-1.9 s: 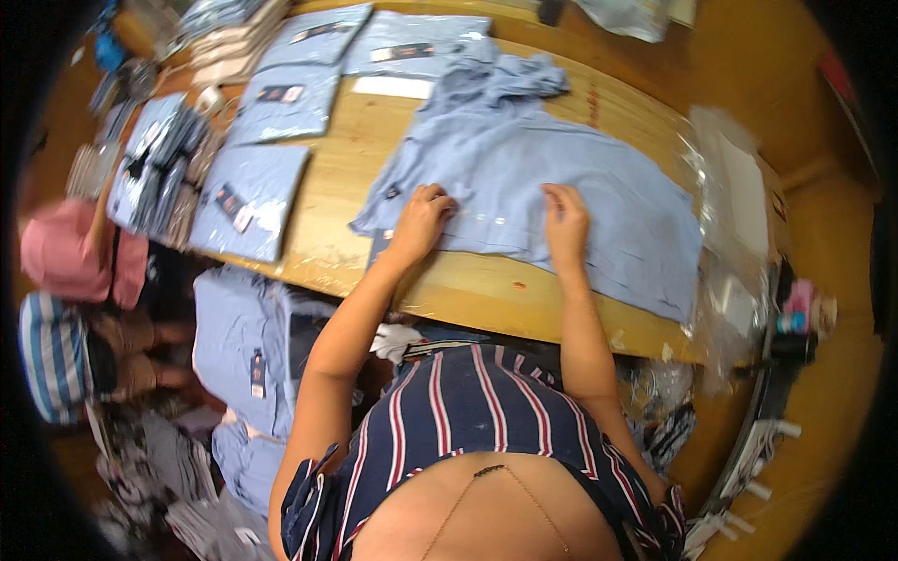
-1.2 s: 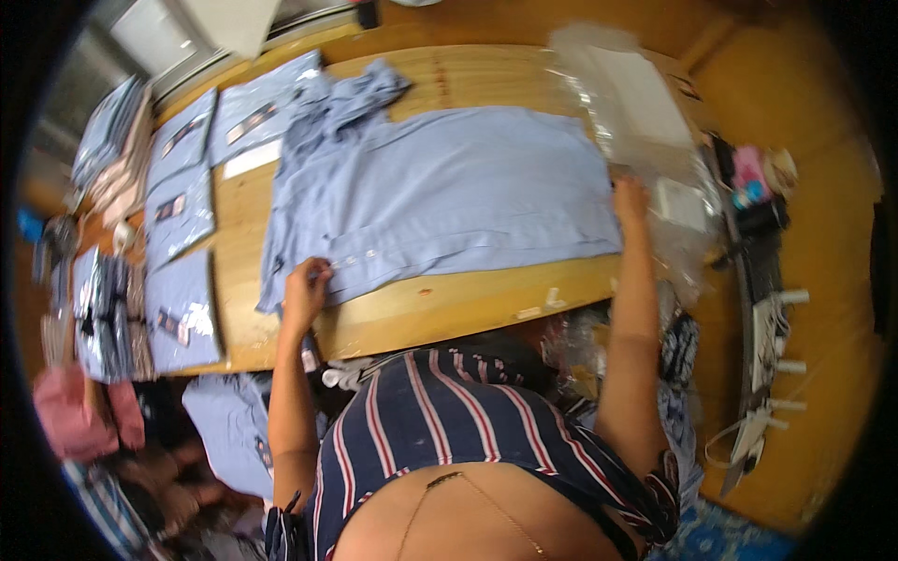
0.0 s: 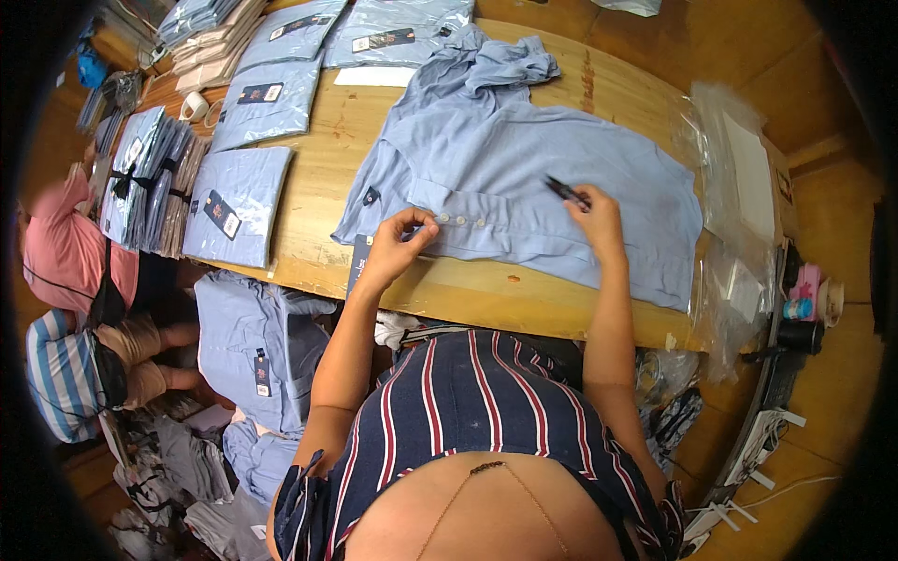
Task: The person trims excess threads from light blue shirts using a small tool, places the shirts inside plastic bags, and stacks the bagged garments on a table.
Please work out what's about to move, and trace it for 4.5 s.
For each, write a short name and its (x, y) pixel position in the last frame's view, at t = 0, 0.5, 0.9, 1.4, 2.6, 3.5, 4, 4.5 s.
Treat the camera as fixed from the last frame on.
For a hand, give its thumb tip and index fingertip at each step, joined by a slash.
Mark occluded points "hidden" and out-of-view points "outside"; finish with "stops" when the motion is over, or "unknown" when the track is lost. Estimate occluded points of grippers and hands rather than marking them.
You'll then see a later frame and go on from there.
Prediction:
light blue shirt: (516, 189) (519, 182) (517, 186) (515, 183) (531, 183) (503, 221) (500, 220) (526, 202)
black thread snips: (567, 192) (471, 221) (574, 193) (721, 268) stops
left hand: (433, 231)/(433, 232) (433, 232)/(434, 227) (403, 274)/(407, 249) (413, 239)/(424, 223) (412, 212)/(409, 205) (330, 258)/(336, 249) (396, 113)/(389, 116) (322, 116)/(322, 109)
right hand: (567, 206)/(575, 185) (473, 234)/(481, 213) (567, 203)/(577, 194) (540, 208)/(532, 198) (471, 226)/(478, 213) (633, 232)/(639, 229) (655, 173)/(663, 169) (750, 177)/(752, 155)

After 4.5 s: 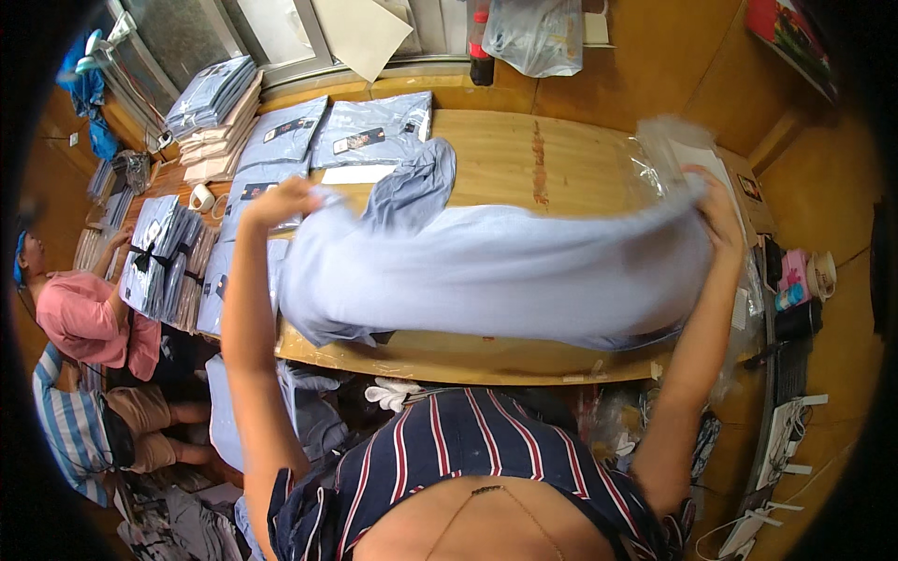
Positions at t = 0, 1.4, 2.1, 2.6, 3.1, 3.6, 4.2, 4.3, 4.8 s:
light blue shirt: (491, 269) (492, 281) (477, 285) (492, 286) stops
cardboard insert sheet: (702, 165) (702, 165) (702, 165) (702, 165) (658, 167) (727, 217) (396, 245) (391, 288) (372, 285)
left hand: (313, 213)/(313, 207) (364, 327)/(354, 300) (337, 197)/(327, 198) (336, 239)/(322, 224) (346, 351)/(336, 334) (341, 347)/(331, 329) (325, 349)/(313, 331) (324, 350)/(312, 332) (363, 342)/(350, 320)
right hand: (693, 191)/(693, 170) (632, 337)/(640, 319) (601, 202)/(613, 187) (693, 228)/(706, 217) (688, 198)/(691, 192) (738, 227)/(745, 224) (503, 206)/(501, 189) (452, 235)/(450, 220) (431, 238)/(429, 224)

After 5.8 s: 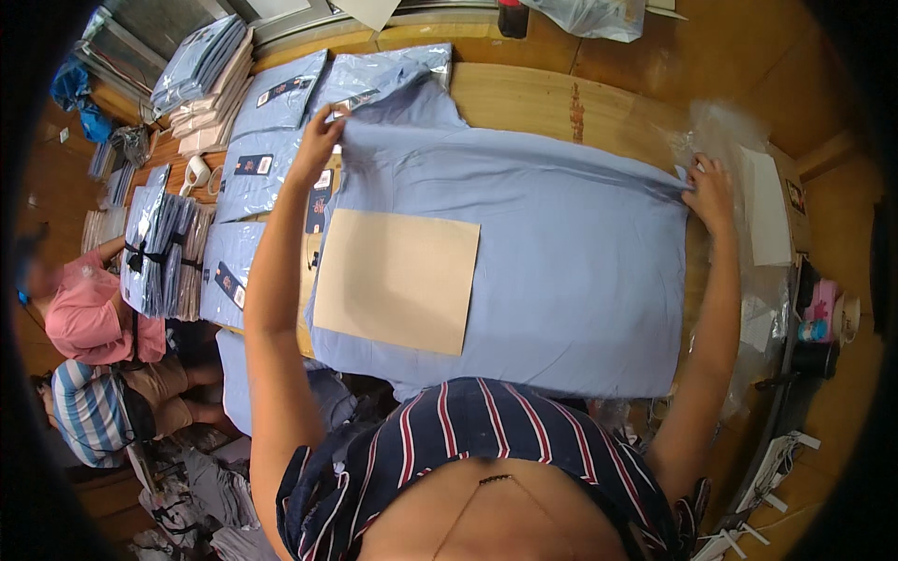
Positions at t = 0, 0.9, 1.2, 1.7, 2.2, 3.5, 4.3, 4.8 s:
light blue shirt: (512, 259) (494, 295) (490, 287) (492, 299) (498, 290) (497, 301) (501, 305) (516, 300)
left hand: (342, 126)/(348, 124) (356, 338)/(353, 311) (359, 336)/(357, 312) (343, 329)/(348, 288) (378, 258)/(378, 224) (323, 434)/(336, 407) (347, 242)/(346, 259) (511, 372)/(535, 338)
right hand: (689, 195)/(692, 183) (453, 174)/(432, 166) (405, 144)/(396, 143) (362, 476)/(348, 447) (590, 275)/(593, 263) (659, 412)/(657, 403) (669, 301)/(688, 292) (680, 358)/(685, 362)

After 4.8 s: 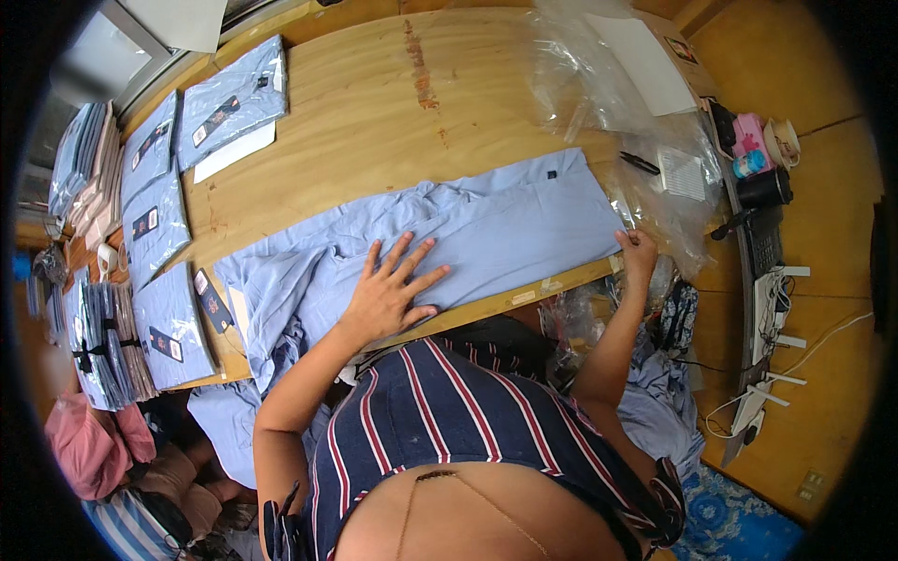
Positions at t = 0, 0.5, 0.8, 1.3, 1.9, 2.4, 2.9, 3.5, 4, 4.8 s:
light blue shirt: (428, 245) (375, 257) (367, 265) (369, 253) (370, 268) (398, 262) (365, 260) (324, 271) (329, 266) (332, 284)
left hand: (433, 309)/(441, 265) (433, 318)/(434, 284) (372, 366)/(363, 351) (274, 353)/(258, 345) (267, 351)/(244, 334) (342, 292)/(325, 260) (443, 264)/(440, 220) (388, 235)/(345, 190) (482, 301)/(469, 250) (354, 320)/(337, 303)
right hand: (614, 232)/(622, 235) (530, 182)/(532, 170) (289, 355)/(267, 349) (332, 88)/(357, 70) (510, 162)/(497, 155) (542, 215)/(529, 199) (551, 243)/(570, 235) (427, 292)/(398, 277) (439, 165)/(439, 151) (424, 165)/(412, 144)

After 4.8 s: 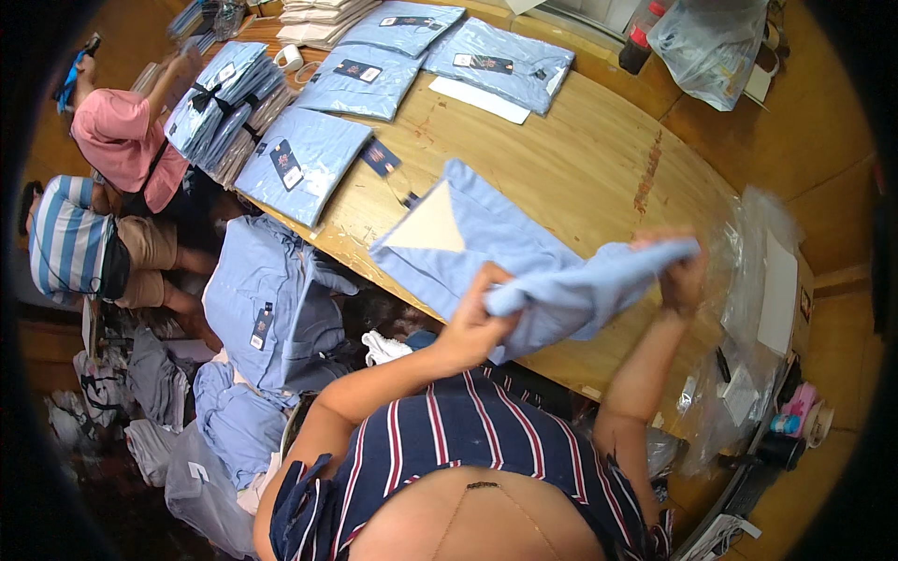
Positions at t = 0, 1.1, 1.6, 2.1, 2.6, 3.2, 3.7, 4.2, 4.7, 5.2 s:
light blue shirt: (519, 266) (512, 272) (531, 236) (529, 240) (527, 247) (526, 249) (546, 190) (545, 272) (552, 272) (554, 277)
left hand: (508, 304)/(510, 282) (444, 194)/(449, 190) (521, 292)/(535, 277) (518, 304)/(539, 281) (499, 209)/(501, 187) (492, 187)/(476, 166) (506, 122)/(489, 91) (463, 333)/(483, 331) (510, 309)/(538, 303) (487, 283)/(500, 271)
right hand: (647, 256)/(648, 235) (575, 197)/(571, 193) (552, 318)/(559, 317) (567, 325)/(572, 327) (585, 211)/(596, 202) (586, 221)/(610, 210) (613, 151)/(630, 141) (584, 368)/(572, 356) (590, 299)/(586, 290) (717, 301)/(724, 309)

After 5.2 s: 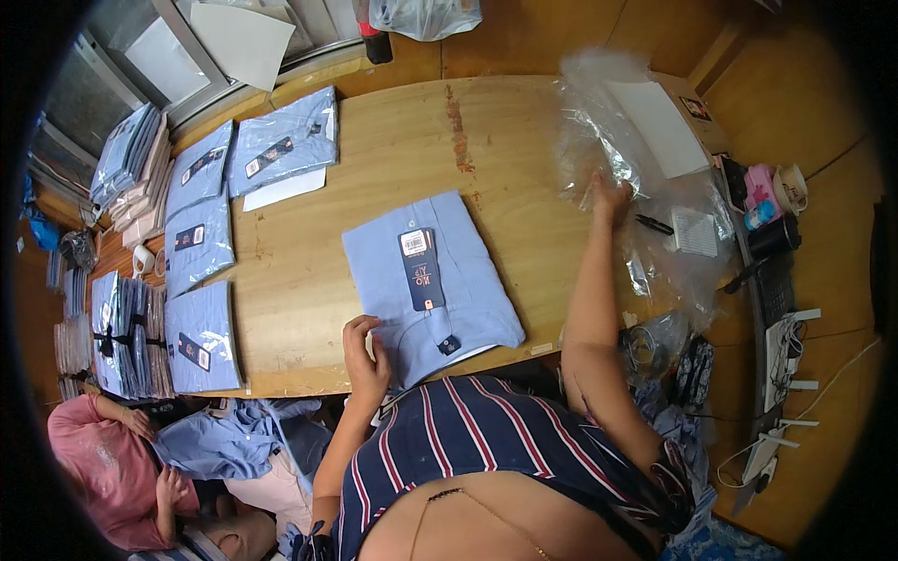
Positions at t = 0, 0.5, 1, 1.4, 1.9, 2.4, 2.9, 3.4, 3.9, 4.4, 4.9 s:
light blue shirt: (428, 288) (425, 292) (425, 292) (425, 292) (425, 292) (425, 292) (425, 292) (425, 292) (425, 292) (416, 240) (454, 283)
clear plastic bag: (600, 154) (511, 141) (369, 128) (367, 193) (288, 188) (273, 92) (380, 156) (391, 175) (405, 222) (419, 225) (467, 284)
left hand: (378, 338)/(378, 322) (451, 190)/(443, 161) (259, 99)/(199, 68) (328, 175)/(322, 172) (198, 149)/(194, 90) (145, 119)/(108, 121) (339, 226)/(334, 224) (339, 243)/(340, 243) (373, 320)/(372, 323) (370, 311)/(366, 311) (489, 296)/(506, 275)
right hand: (600, 175)/(614, 176) (478, 131)/(492, 99) (477, 97)/(459, 60) (438, 141)/(436, 109) (418, 143)/(384, 96) (452, 2)/outside (445, 182)/(440, 176) (469, 210)/(466, 202) (504, 271)/(500, 265) (504, 276)/(503, 274) (596, 325)/(598, 309)

